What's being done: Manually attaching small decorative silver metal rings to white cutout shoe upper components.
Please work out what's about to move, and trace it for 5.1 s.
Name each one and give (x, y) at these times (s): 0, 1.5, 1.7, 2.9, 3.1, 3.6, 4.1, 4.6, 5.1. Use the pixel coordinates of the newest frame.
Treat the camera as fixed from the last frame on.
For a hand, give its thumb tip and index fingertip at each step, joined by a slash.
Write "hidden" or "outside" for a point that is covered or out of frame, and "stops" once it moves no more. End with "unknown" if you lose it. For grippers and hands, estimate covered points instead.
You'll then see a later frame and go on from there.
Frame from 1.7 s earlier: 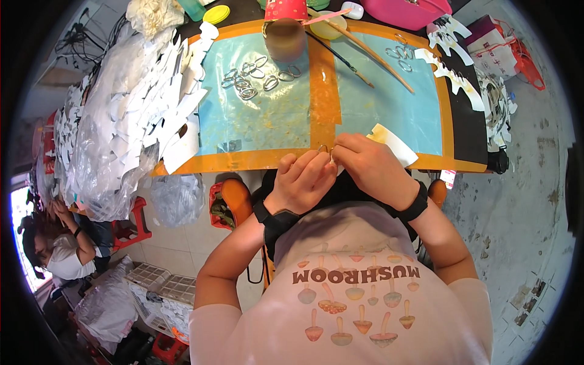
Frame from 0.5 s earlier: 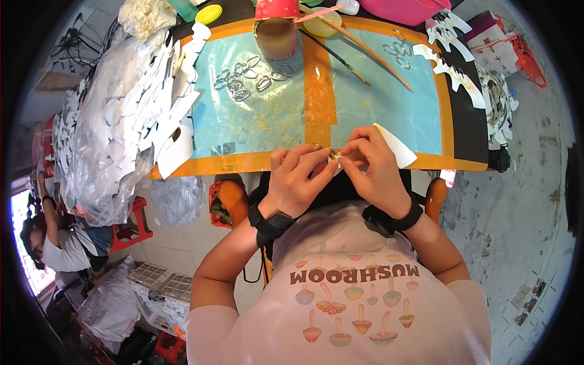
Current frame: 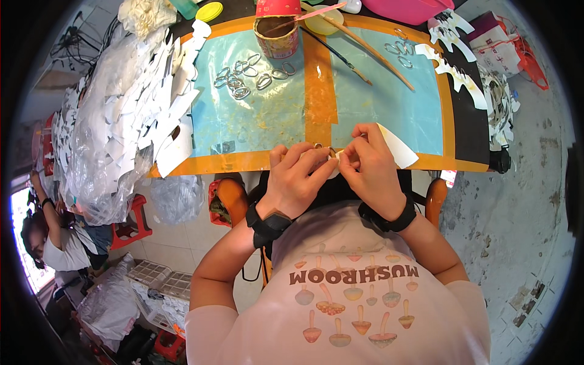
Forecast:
white cutout shoe upper piece: (394, 146) (374, 143) (374, 143) (373, 142) (371, 141) (365, 144) (335, 170) (336, 173) (335, 175)
left hand: (320, 168)/(333, 162) (321, 171)/(335, 160) (318, 165)/(319, 153) (329, 173)/(334, 165) (323, 177)/(327, 170) (322, 176)/(333, 158) (314, 177)/(323, 159) (328, 174)/(330, 160) (323, 172)/(330, 160)
right hand: (345, 157)/(350, 153) (356, 171)/(341, 144) (352, 169)/(344, 143) (355, 174)/(342, 152) (357, 176)/(338, 158) (356, 177)/(339, 161) (349, 167)/(339, 153) (345, 163)/(346, 158) (344, 161)/(345, 155)

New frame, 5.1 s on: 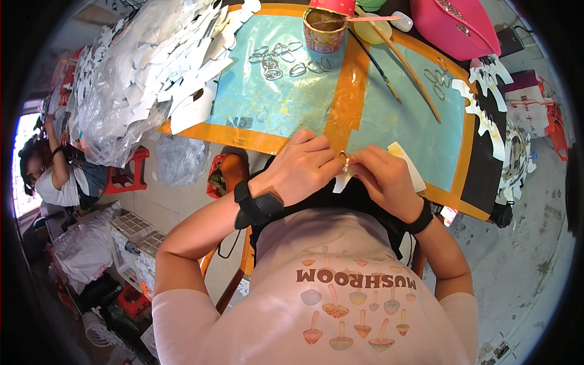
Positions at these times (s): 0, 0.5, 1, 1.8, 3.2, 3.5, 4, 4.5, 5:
white cutout shoe upper piece: (342, 180) (349, 167) (353, 170) (345, 173) (359, 186) (356, 185) (353, 182) (352, 181) (351, 168)
left hand: (331, 173)/(341, 164) (316, 181)/(332, 171) (309, 183)/(327, 172) (325, 192)/(322, 192) (356, 193)/(356, 176) (355, 183)/(355, 176) (345, 178)/(342, 175) (348, 176)/(349, 171) (342, 161)/(349, 158)
right hand: (354, 169)/(357, 163) (362, 189)/(351, 176) (380, 171)/(383, 144) (360, 183)/(354, 163) (373, 184)/(377, 174) (371, 183)/(375, 173) (370, 175)/(377, 163) (367, 173)/(374, 162) (360, 173)/(370, 168)

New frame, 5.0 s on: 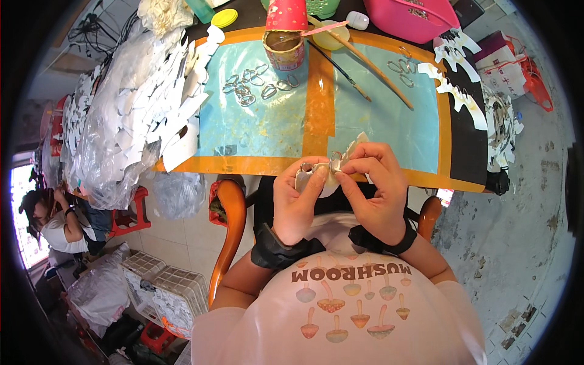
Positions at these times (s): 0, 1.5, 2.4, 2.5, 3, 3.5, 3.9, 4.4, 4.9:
white cutout shoe upper piece: (332, 173) (346, 158) (325, 166) (324, 167) (324, 167) (322, 170) stops
left hand: (323, 169)/(329, 164) (334, 165)/(340, 162) (305, 175)/(310, 161) (306, 175)/(312, 162) (309, 172)/(316, 157) (310, 165)/(314, 159) (311, 166)/(313, 159) (310, 160)/(311, 156) (311, 157)/(312, 153)
right hand: (341, 176)/(349, 169) (356, 182)/(342, 170) (338, 176)/(324, 154) (338, 176)/(324, 154) (344, 167)/(335, 152) (333, 169)/(332, 154) stops

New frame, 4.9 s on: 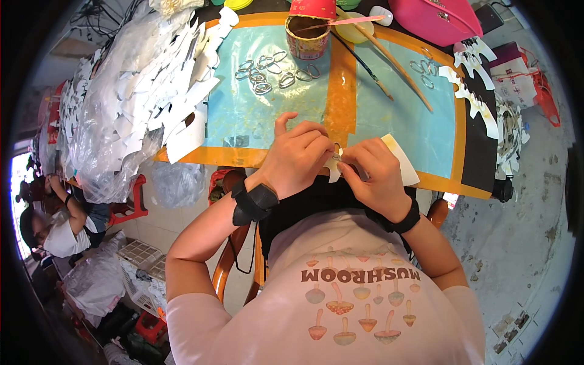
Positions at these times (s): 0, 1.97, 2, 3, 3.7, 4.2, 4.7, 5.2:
white cutout shoe upper piece: (335, 167) (346, 161) (346, 162) (340, 173) (360, 172) (372, 179) (358, 176) (358, 163)
left hand: (327, 153)/(330, 150) (309, 190)/(324, 174) (308, 190)/(323, 173) (355, 193)/(345, 166) (357, 191)/(351, 182) (363, 211)/(356, 203) (353, 198)/(346, 190) (350, 179)/(346, 184)
right hand: (347, 165)/(350, 155) (351, 197)/(332, 185) (351, 196)/(334, 184) (358, 180)/(361, 166) (378, 173)/(379, 172) (381, 197)/(373, 194) (378, 186)/(356, 185) (375, 203)/(388, 170)

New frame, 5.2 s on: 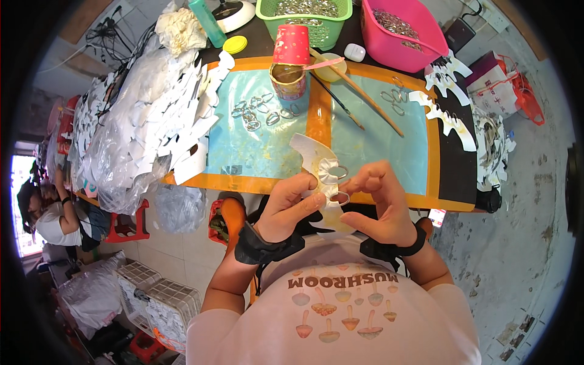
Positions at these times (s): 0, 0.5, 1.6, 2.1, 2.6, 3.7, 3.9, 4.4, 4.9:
white cutout shoe upper piece: (327, 184) (325, 183) (322, 181) (330, 179) (330, 183) (324, 154) (325, 151) (308, 163) (311, 161)
silver oval metal ring: hidden hidden hidden hidden hidden (396, 110) (375, 135) (324, 162) (328, 160)
left hand: (320, 197)/(319, 203) (325, 199)/(328, 198) (331, 195)/(328, 197) (327, 191)/(331, 183) (320, 195)/(322, 174) (320, 169)/(308, 169) (326, 162)/(315, 164) (306, 171)/(299, 164) (311, 168)/(306, 162)
right hand: (342, 217)/(351, 187) (348, 205)/(344, 199) (346, 180)/(342, 190) (348, 175)/(343, 193) (346, 184)/(345, 196) (397, 113)/(390, 99) (378, 136)/(370, 127) (330, 160)/(329, 154) (333, 156)/(334, 150)

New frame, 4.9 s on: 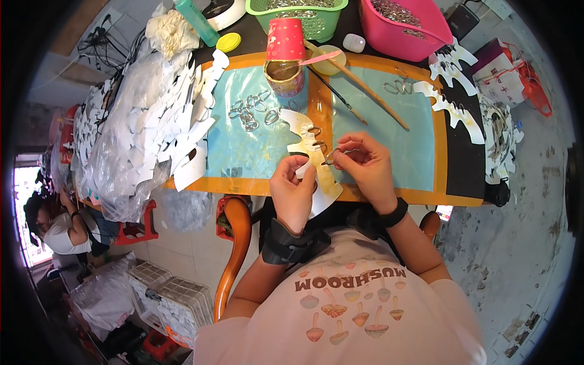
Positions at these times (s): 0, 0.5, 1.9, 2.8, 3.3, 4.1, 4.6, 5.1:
white cutout shoe upper piece: (313, 159) (316, 157) (332, 170) (352, 169) (352, 167) (363, 171) (364, 172) (363, 168)
silver oval metal ring: (330, 158) (328, 157) (346, 162) (358, 152) hidden hidden (361, 154) (357, 155)
left hand: (313, 166)/(308, 160) (317, 164)/(310, 155) (334, 192)/(316, 182) (349, 194)/(339, 149) (337, 178)/(334, 138) (358, 161)/(355, 147) (349, 173)/(358, 165) (354, 181)/(364, 164)
right hand: (335, 154)/(336, 148) (335, 157)/(334, 151) (351, 165)/(355, 163) (367, 162)/(368, 153) (366, 157)/(368, 153) (370, 163)/(362, 156) (379, 183)/(372, 171) (369, 169)/(371, 169)

